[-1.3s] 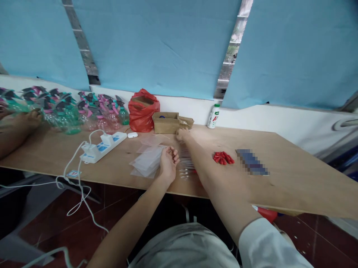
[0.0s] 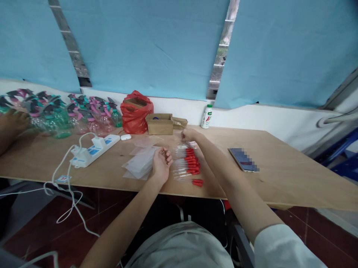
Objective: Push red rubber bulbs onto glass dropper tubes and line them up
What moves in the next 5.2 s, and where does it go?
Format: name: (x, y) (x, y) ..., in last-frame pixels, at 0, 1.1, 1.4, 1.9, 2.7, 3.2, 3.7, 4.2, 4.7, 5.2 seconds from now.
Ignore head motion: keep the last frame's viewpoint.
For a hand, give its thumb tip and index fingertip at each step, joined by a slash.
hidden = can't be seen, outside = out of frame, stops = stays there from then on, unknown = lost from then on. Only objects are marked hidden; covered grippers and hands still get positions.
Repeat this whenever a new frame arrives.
clear glass dropper tube: hidden hidden (183, 140) (180, 135) (183, 146) (189, 148) (189, 148) (185, 148) (178, 149) (177, 149)
red rubber bulb: hidden hidden hidden hidden hidden hidden (220, 151) (200, 139) (184, 146) (183, 144)
left hand: (164, 148)/(164, 151) (163, 148)/(165, 150) (163, 149)/(164, 151) (164, 147)/(166, 148) (180, 154)/(185, 150) (178, 152)/(179, 149) (179, 152)/(179, 149) (180, 152)/(180, 152) (179, 150)/(182, 151) (178, 150)/(181, 150)
right hand: (185, 140)/(183, 139) (187, 136)/(186, 136) (189, 134)/(188, 134) (185, 135)/(184, 134) (186, 142)/(188, 145) (219, 157)/(223, 154) (218, 153)/(218, 151) (197, 139)/(198, 139) (181, 149)/(181, 147) (180, 148)/(181, 146)

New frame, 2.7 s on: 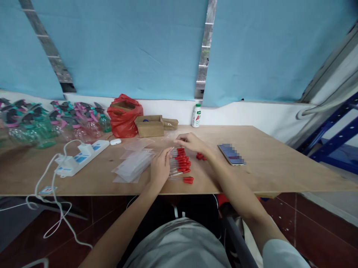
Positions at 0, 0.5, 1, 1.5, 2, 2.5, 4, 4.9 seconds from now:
clear glass dropper tube: (173, 147) (178, 148) (178, 148) (174, 149) (167, 150) (166, 150) (165, 150) (167, 153)
red rubber bulb: hidden hidden (210, 149) (189, 139) (173, 147) (172, 145) (172, 147) (174, 151)
right hand: (175, 142)/(178, 146) (209, 154)/(212, 152) (207, 151)/(208, 149) (186, 139)/(187, 139) (170, 150)/(171, 147) (169, 149)/(171, 146) (170, 150)/(170, 146) (172, 153)/(172, 153)

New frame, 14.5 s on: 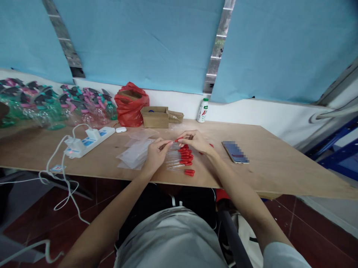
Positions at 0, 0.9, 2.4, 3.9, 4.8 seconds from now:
red rubber bulb: (180, 139) (179, 140) (178, 142) (172, 139) (173, 140)
left hand: (172, 143)/(174, 143) (173, 144)/(175, 143) (173, 144)/(176, 143) (147, 134)/(151, 141) (148, 134)/(152, 141)

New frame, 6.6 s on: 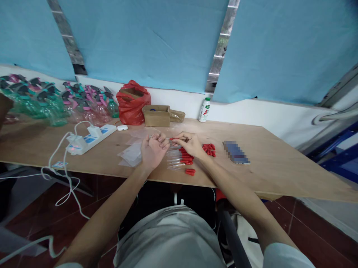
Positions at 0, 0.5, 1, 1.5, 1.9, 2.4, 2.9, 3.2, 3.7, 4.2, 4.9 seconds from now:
clear glass dropper tube: (167, 139) (167, 140) (167, 140) (167, 139) (169, 137) (177, 142) stops
red rubber bulb: (174, 138) (173, 139) (173, 140) (174, 138) (175, 136) (185, 141) stops
clear glass dropper tube: hidden hidden hidden hidden hidden hidden hidden hidden (184, 137) (186, 132) (197, 134)
left hand: (150, 133)/(154, 140) (152, 133)/(156, 141) (153, 133)/(156, 140) (151, 133)/(156, 139) (150, 133)/(157, 135) (150, 134)/(155, 136) (151, 135)/(155, 136) (152, 134)/(155, 136) (153, 134)/(155, 137) (156, 134)/(158, 137) (168, 137)/(171, 139)
right hand: (174, 141)/(173, 140) (173, 142)/(173, 141) (172, 142)/(172, 141) (172, 143)/(172, 138) (176, 139)/(175, 136) (185, 144)/(185, 143) (187, 138)/(188, 142) (184, 132)/(183, 133) (191, 140)/(187, 140) (193, 136)/(191, 135) (205, 135)/(202, 135)

